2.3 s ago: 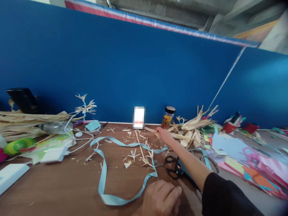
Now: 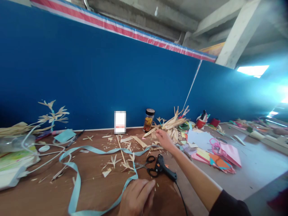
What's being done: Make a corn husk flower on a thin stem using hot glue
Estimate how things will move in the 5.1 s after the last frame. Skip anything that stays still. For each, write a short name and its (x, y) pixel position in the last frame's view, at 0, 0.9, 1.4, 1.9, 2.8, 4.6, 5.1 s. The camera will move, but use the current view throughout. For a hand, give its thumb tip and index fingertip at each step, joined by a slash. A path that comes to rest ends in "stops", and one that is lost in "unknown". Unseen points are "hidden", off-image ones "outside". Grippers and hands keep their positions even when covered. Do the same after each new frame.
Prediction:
wide corn husk leaf: hidden (147, 174) (147, 173) (146, 183) (152, 191) (135, 191) (147, 199)
left hand: (149, 190)/(155, 182) (149, 205)/(147, 192) (145, 191)/(147, 193) (140, 187)/(141, 185) unknown
right hand: (157, 134)/(155, 135) (154, 204)/(152, 191) (149, 197)/(146, 196) (152, 187)/(147, 195) (154, 193)/(149, 187) (142, 196)/(145, 210) (155, 192)/(154, 206)

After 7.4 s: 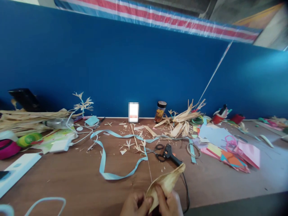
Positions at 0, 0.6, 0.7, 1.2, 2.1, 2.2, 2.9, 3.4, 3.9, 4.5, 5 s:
wide corn husk leaf: (165, 184) (165, 185) (164, 185) (160, 189) (152, 207) (154, 204) (154, 210) (152, 210) stops
left hand: (154, 195)/(151, 208) (150, 190)/(153, 201) (151, 192)/(152, 201) (145, 184)/(146, 190) (150, 195)/(150, 193) (150, 192)/(150, 193) (152, 188)/(152, 185) (150, 184)/(150, 196) (149, 185)/(151, 194) (150, 185)/(152, 192) (152, 188)/(150, 194)
right hand: (157, 186)/(155, 198) (161, 184)/(159, 195) (161, 183)/(159, 188) (165, 184)/(160, 187) (155, 193)/(154, 197) (156, 188)/(155, 193) (157, 182)/(157, 190) (156, 182)/(154, 185) (155, 182)/(156, 190) (154, 182)/(154, 189) (156, 180)/(156, 187)

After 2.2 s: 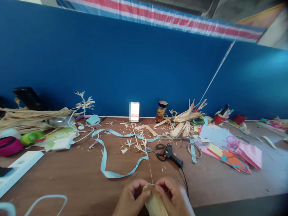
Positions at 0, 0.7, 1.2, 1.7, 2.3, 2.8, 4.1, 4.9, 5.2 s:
wide corn husk leaf: (154, 203) (154, 209) (152, 209) (153, 207) (153, 207) (152, 207) (156, 190) (159, 188) (159, 187)
left hand: (150, 191)/(150, 192) (152, 187)/(153, 184) (150, 183)/(151, 195) (150, 184)/(151, 193) (151, 184)/(152, 191) (152, 187)/(151, 193) (156, 188)/(155, 192) (153, 190)/(146, 199) (154, 191)/(147, 203)
right hand: (157, 187)/(155, 192) (157, 182)/(157, 189) (156, 181)/(154, 185) (156, 181)/(156, 189) (155, 181)/(155, 188) (157, 179)/(156, 186) (167, 170)/(165, 170) (170, 172)/(165, 173) (170, 171)/(167, 179)

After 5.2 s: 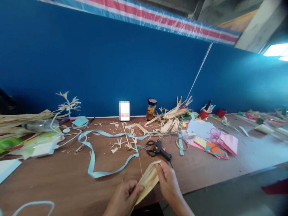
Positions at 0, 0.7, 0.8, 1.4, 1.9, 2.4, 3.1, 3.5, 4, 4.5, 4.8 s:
wide corn husk leaf: (148, 181) (143, 174) (143, 170) (139, 171) (137, 165) (138, 161) (155, 126) (150, 126) stops
narrow corn husk strip: (139, 126) (139, 126) (139, 126) (139, 126) (139, 126) (139, 126) (139, 126) (136, 126) (141, 115) (138, 142) (139, 151)
left hand: (142, 185)/(136, 197) (140, 176)/(139, 185) (141, 177)/(139, 185) (135, 168)/(136, 174) (133, 159)/(133, 169) (130, 154)/(133, 159) (137, 171)/(140, 161) (138, 170)/(141, 161) (134, 166)/(139, 160) (126, 143)/(123, 138) (122, 146)/(124, 149)
right hand: (157, 165)/(155, 172) (152, 163)/(150, 163) (151, 163)/(149, 161) (145, 157)/(145, 161) (140, 151)/(140, 157) (142, 146)/(144, 151) (162, 120)/(163, 121) (136, 123)/(136, 120) (139, 111)/(138, 114) (137, 139)/(138, 141) (143, 150)/(142, 155)

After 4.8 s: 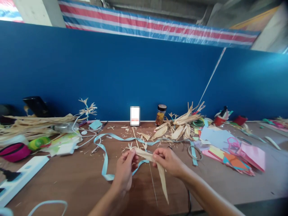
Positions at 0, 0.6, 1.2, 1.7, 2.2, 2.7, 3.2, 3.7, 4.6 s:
narrow corn husk strip: (149, 157) (149, 164) (149, 167) (151, 163) (148, 161) (133, 165) (130, 163) (133, 166) (137, 166)
black hot glue gun: (170, 154) (170, 154) (170, 154) (170, 154) (170, 154) (170, 154) (170, 154) (173, 157) (201, 158)
left hand: (135, 150)/(136, 154) (136, 157)/(138, 157) (135, 158)/(137, 161) (137, 160)/(139, 162) (152, 168)/(146, 158) (128, 157)/(128, 151) (136, 165)/(133, 164) (137, 170)/(135, 170) (141, 172)/(137, 171)
right hand: (155, 156)/(154, 161) (163, 169)/(162, 171) (161, 167)/(164, 173) (163, 168)/(166, 175) (156, 172)/(158, 177) (170, 164)/(169, 167) (195, 169)/(194, 168) (181, 166)/(180, 161) (206, 168)/(206, 165)

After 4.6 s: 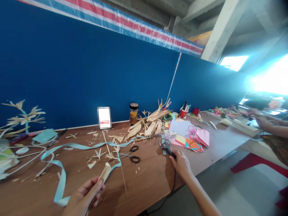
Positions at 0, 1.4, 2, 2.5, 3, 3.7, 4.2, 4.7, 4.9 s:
narrow corn husk strip: (104, 175) (99, 182) (107, 168) (109, 169) (114, 171) (115, 171) (118, 170) stops
black-handled scissors: (130, 154) (136, 155) (141, 161) (127, 191) (126, 191) (130, 182) (136, 178) (129, 191) (129, 190)
left hand: (105, 183)/(103, 182) (101, 187)/(103, 182) (105, 170)/(106, 176) (108, 169)/(109, 175) (110, 173)/(110, 180) (111, 173)/(111, 178) (114, 170)/(115, 176) stops
right hand: (172, 156)/(173, 153) (143, 156)/(140, 154) (140, 162)/(139, 155) (129, 201)/(126, 193) (125, 202)/(123, 195) (130, 188)/(128, 183) (133, 182)/(134, 182) (131, 200)/(128, 199) (129, 199)/(126, 198)

